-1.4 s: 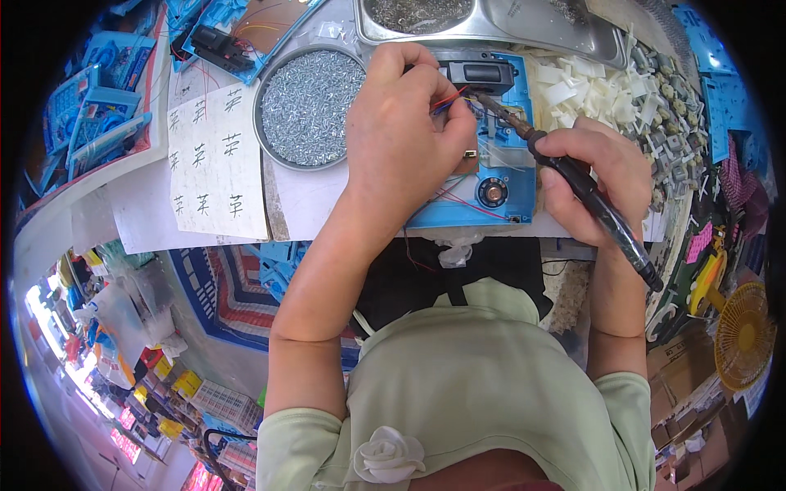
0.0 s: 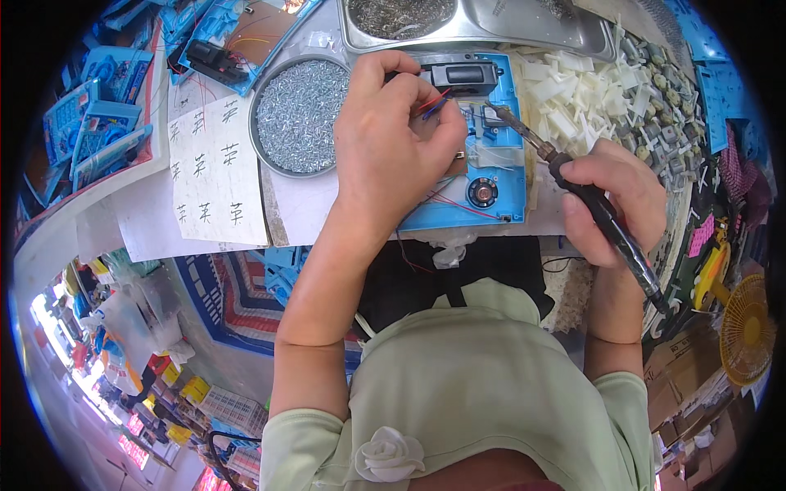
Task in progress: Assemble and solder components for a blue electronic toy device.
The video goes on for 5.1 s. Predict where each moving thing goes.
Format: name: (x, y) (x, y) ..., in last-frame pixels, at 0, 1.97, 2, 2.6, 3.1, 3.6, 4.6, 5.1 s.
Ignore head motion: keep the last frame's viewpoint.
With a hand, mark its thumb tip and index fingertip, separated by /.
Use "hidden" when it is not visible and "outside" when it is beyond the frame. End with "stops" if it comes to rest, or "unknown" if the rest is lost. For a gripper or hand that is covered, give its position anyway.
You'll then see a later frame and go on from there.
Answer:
black soldering iron: (582, 188) (634, 209) (630, 209) (625, 218) (591, 235) (585, 233) (595, 236) (585, 233)
thin blue wires: (434, 109) (480, 141) (480, 142) (453, 122) (432, 109) stops
left hand: (440, 103)/(430, 99) (469, 156)/(463, 145) (469, 155)/(462, 144) (471, 167)/(479, 160) (467, 168)/(475, 165) (469, 170)/(476, 164) (461, 174)/(473, 167) (462, 177)/(470, 170)
right hand: (567, 193)/(570, 164) (501, 151)/(496, 109) (502, 151)/(496, 109) (598, 210)/(598, 178) (583, 236)/(572, 210) (576, 231)/(565, 209) (583, 238)/(574, 210) (574, 233)/(565, 210)

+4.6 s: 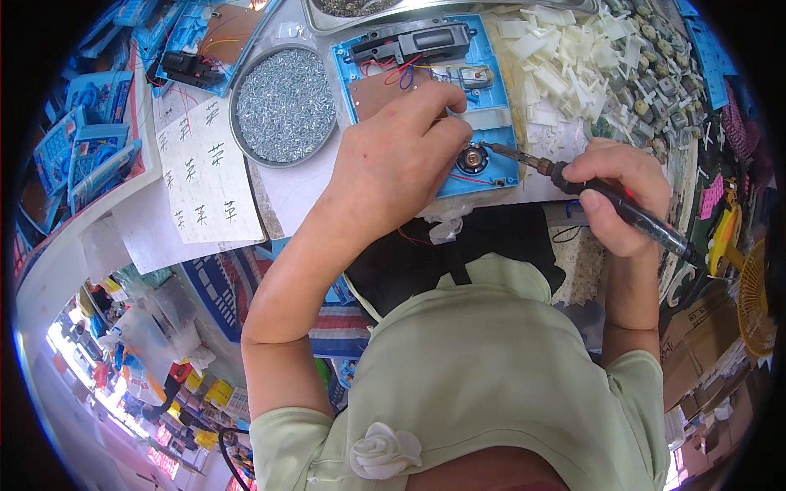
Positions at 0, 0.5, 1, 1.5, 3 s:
black soldering iron: (592, 187) (580, 184) (591, 190) (754, 245) (767, 216)
left hand: (449, 143)/(459, 134) (451, 146)/(457, 138) (449, 146)/(457, 137) (426, 150)/(442, 136) (444, 116)/(458, 82)
right hand: (585, 199)/(572, 169) (575, 194)/(562, 170) (586, 199)/(574, 171) (755, 261)/(757, 249) (486, 74)/(503, 71)

